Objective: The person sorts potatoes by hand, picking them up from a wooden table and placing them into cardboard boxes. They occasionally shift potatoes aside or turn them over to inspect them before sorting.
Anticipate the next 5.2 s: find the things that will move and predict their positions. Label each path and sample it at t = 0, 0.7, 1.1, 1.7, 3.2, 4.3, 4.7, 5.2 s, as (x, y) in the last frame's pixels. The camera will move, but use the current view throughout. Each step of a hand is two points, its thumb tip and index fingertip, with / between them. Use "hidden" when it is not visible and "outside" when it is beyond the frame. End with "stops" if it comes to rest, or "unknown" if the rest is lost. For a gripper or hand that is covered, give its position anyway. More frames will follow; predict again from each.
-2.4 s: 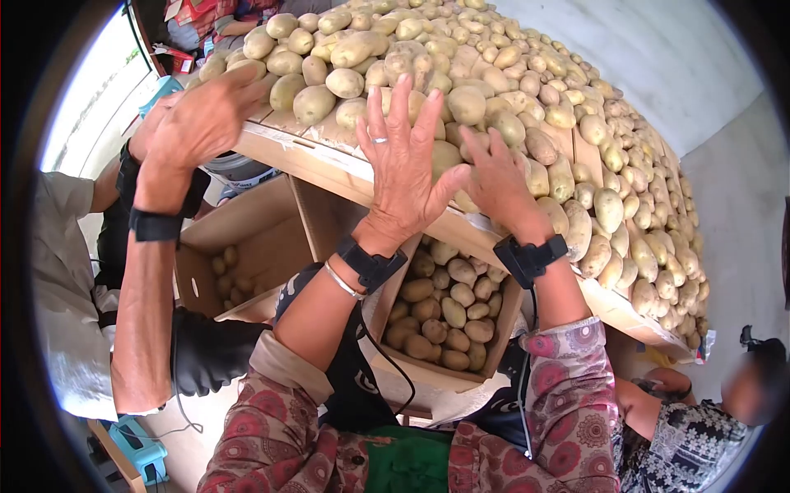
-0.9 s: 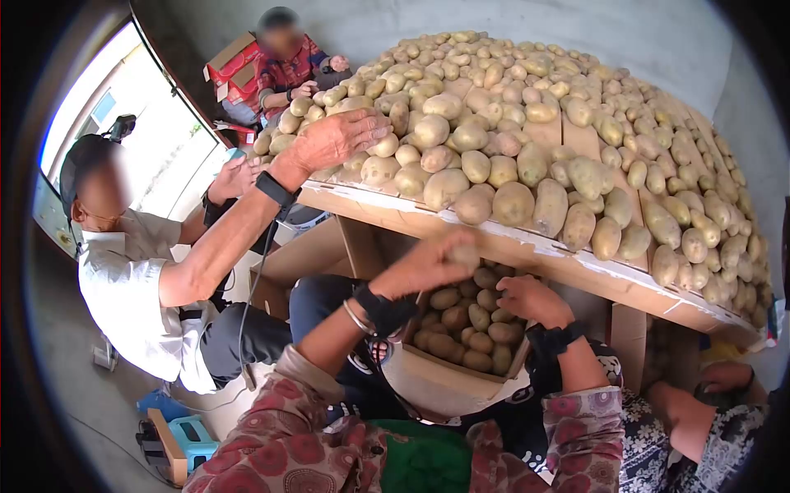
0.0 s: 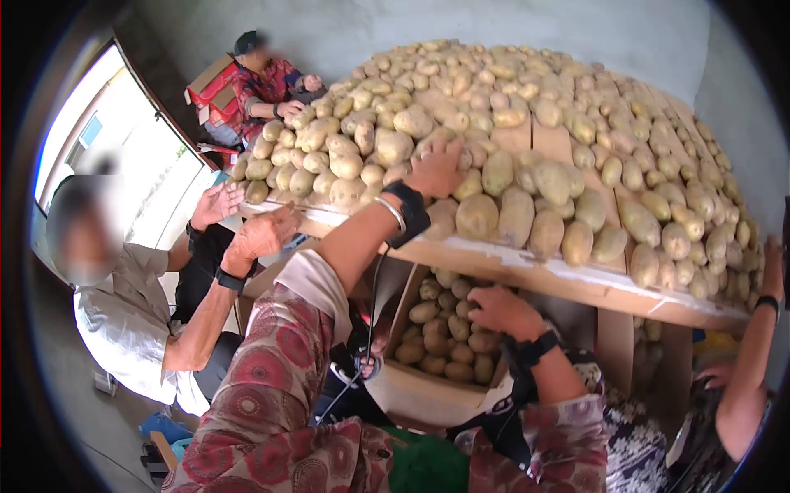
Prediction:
yellow-green potato: (457, 155) (500, 172) (500, 172) (500, 172) (500, 172) hidden hidden hidden
pinkish oval potato: hidden hidden (485, 328) (470, 166) (481, 177) stops
round tan potato: hidden hidden hidden hidden (436, 330) (448, 192) stops
left hand: (462, 171)/(458, 136) (472, 347)/(485, 335) (488, 351)/(497, 339) (494, 180)/(486, 151) (445, 355)/(448, 338) (452, 209)/(441, 177) (470, 351)/(477, 346) (463, 369)/(467, 359)
right hand: (471, 316)/(472, 301) (494, 291)/(492, 285) (489, 301)/(493, 292) (482, 301)/(488, 287) (495, 295)/(500, 286) (493, 293)/(499, 285) (499, 297)/(502, 292) (490, 296)/(491, 290)

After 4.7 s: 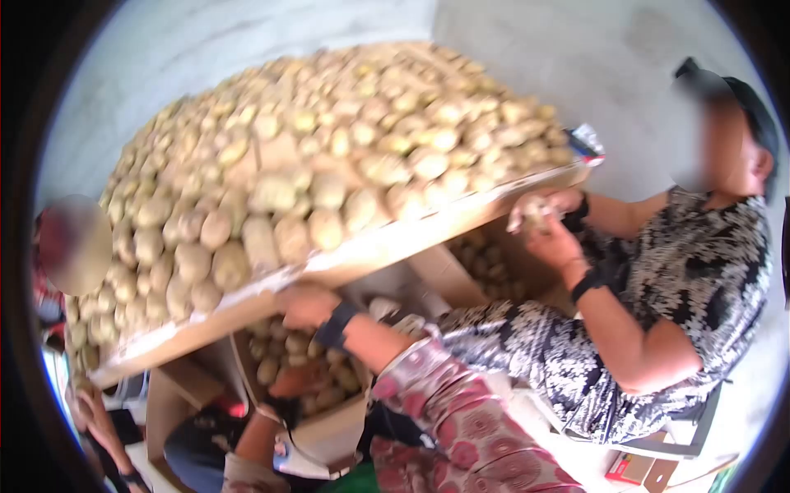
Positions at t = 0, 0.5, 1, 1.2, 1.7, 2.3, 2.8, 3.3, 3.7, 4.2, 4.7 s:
pale oval potato: hidden hidden hidden hidden (332, 405) (145, 280) (161, 241) stops
large speckled potato: hidden hidden hidden hidden hidden hidden hidden hidden hidden (263, 380) (215, 292)
left hand: (321, 381)/(325, 372) (333, 400)/(330, 389) (337, 414)/(336, 405) (338, 414)/(335, 406) (335, 403)/(338, 393) (149, 287)/(132, 268) (170, 255)/(143, 229) (188, 325)/(184, 312) (263, 378)/(257, 366) (272, 376)/(260, 373) (225, 307)/(215, 265)
right hand: (292, 319)/(293, 313) (287, 324)/(286, 318) (286, 326)/(284, 319) (285, 326)/(284, 319) (275, 331)/(273, 320) (271, 331)/(269, 317) (268, 330)/(267, 318) (280, 320)/(287, 314) (283, 323)/(283, 313) (276, 329)/(276, 318) (275, 324)/(278, 318)

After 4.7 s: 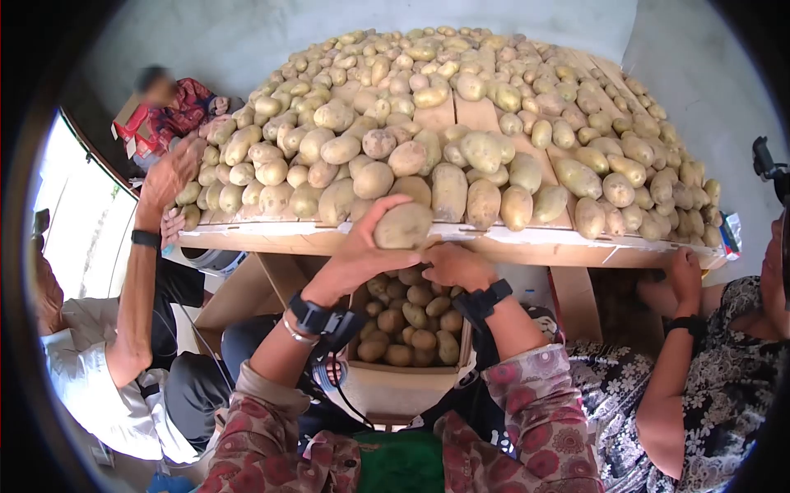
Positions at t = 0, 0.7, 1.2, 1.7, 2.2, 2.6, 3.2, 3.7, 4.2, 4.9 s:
large speckled potato: (402, 227) (434, 160) stops
yellow oval potato: hidden hidden hidden hidden (380, 312) (394, 298) (416, 108) (413, 126) stops
left hand: (415, 249)/(415, 204) (451, 172)/(430, 132) (387, 271)/(392, 261) (400, 328)/(396, 309) (397, 322)/(394, 303) (399, 308)/(403, 288) (428, 123)/(421, 91) (398, 142)/(397, 123) (285, 263)/(289, 259) (289, 284)/(293, 273)
right hand: (430, 272)/(432, 267) (433, 274)/(435, 264) (438, 268)/(444, 263) (429, 271)/(432, 264) (425, 275)/(429, 264) (429, 275)/(431, 264) (429, 269)/(431, 262) (430, 271)/(432, 258) (438, 286)/(442, 282) (425, 352)/(440, 340)

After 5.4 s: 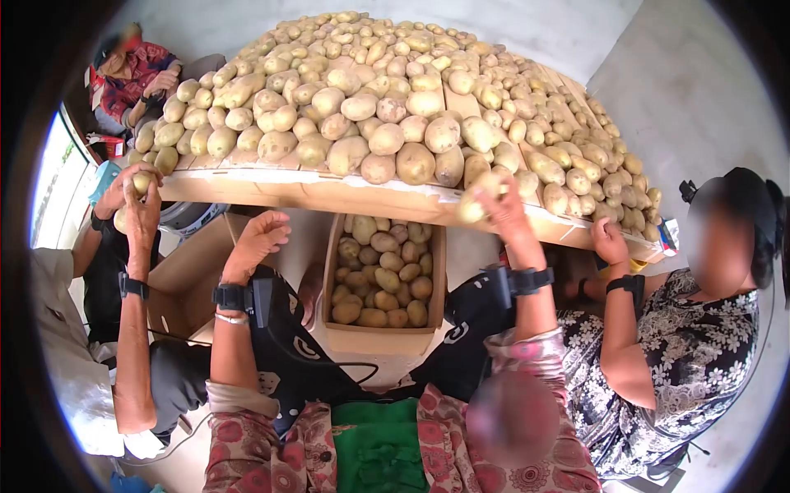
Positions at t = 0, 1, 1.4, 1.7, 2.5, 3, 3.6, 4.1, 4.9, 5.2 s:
long yellow potato: (481, 197) (496, 156) (500, 144) (500, 144) hidden hidden hidden hidden hidden hidden
pale oblong potato: hidden hidden hidden (390, 262) (532, 135) (502, 145) stops
beige oblong potato: hidden hidden hidden hidden hidden hidden hidden (339, 307) (544, 143) (520, 154)
left hand: (286, 229)/(289, 220) (281, 232)/(284, 223) (279, 234)/(282, 223) (284, 234)/(286, 224) (301, 229)/(303, 219) (299, 229)/(301, 219) (276, 238)/(278, 229) (270, 245)/(272, 233) (292, 240)/(295, 227) (288, 240)/(291, 227)
right hand: (474, 186)/(491, 177) (489, 148)/(472, 152) (380, 276)/(380, 268) (381, 281)/(384, 268) (519, 146)/(537, 124) (519, 147)/(528, 136) (355, 301)/(353, 291) (335, 315)/(335, 305) (530, 154)/(548, 126) (512, 166)/(521, 136)

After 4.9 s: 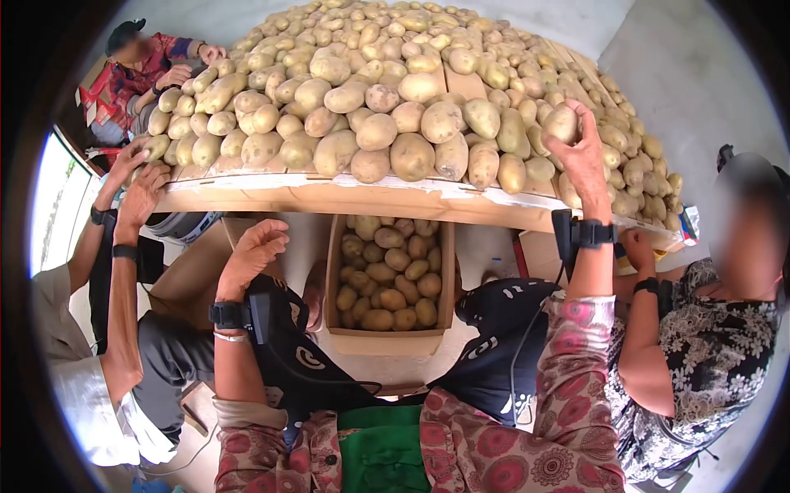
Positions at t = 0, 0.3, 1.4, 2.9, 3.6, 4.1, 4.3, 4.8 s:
beige oblong potato: (559, 126) (533, 139) (536, 145) stops
smooth tan potato: hidden hidden (430, 272) (483, 127) stops
yellow-brown potato: hidden hidden hidden hidden hidden (385, 276) (368, 248) (353, 113)
left hand: (286, 244)/(289, 230) (282, 244)/(284, 230) (276, 245)/(280, 230) (300, 236)/(303, 224) (408, 266)/(410, 256) (392, 282)/(387, 277) (383, 242)/(371, 232) (375, 118)/(369, 89)
right hand: (544, 138)/(562, 106) (524, 153)/(532, 120) (428, 277)/(431, 273) (446, 164)/(446, 157) (450, 152)/(450, 150) (452, 144)/(451, 144) (460, 133)/(455, 135) (462, 125)/(450, 133)

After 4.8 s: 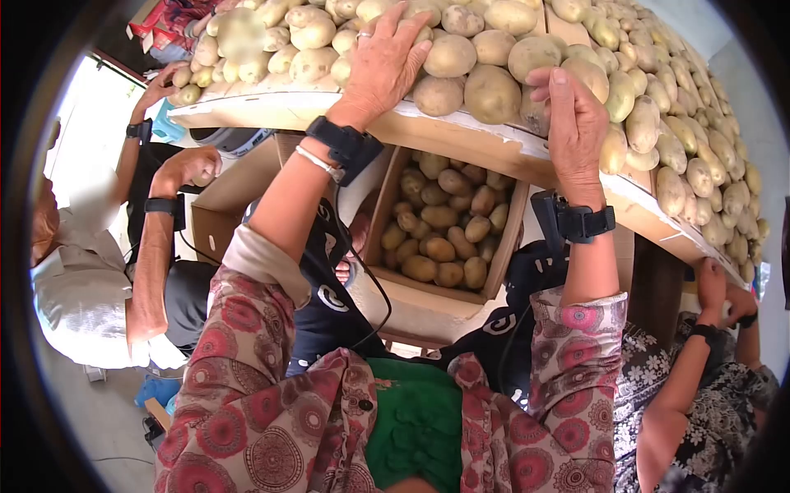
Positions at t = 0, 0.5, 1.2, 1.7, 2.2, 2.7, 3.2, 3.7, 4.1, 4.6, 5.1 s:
small brownish potato: hidden hidden (433, 187) (608, 9) (584, 40) hidden hidden hidden hidden hidden hidden
yellowish potato: hidden hidden hidden hidden hidden hidden hidden (472, 205) (476, 73) (565, 36) (565, 36)
left hand: (431, 42)/(424, 5) (434, 55)/(406, 10) (448, 72)/(442, 27) (446, 71)/(441, 25) (446, 68)/(438, 23) (386, 32)/(354, 1) unknown
right hand: (551, 72)/(535, 79) (475, 215)/(487, 216) (426, 211)/(427, 183) (602, 9)/(608, 0) (586, 22)/(594, 28) (452, 184)/(456, 193) (467, 180)/(479, 163) (456, 218)/(465, 199) (458, 63)/(447, 26) (523, 49)/(507, 50) (436, 200)/(447, 163)

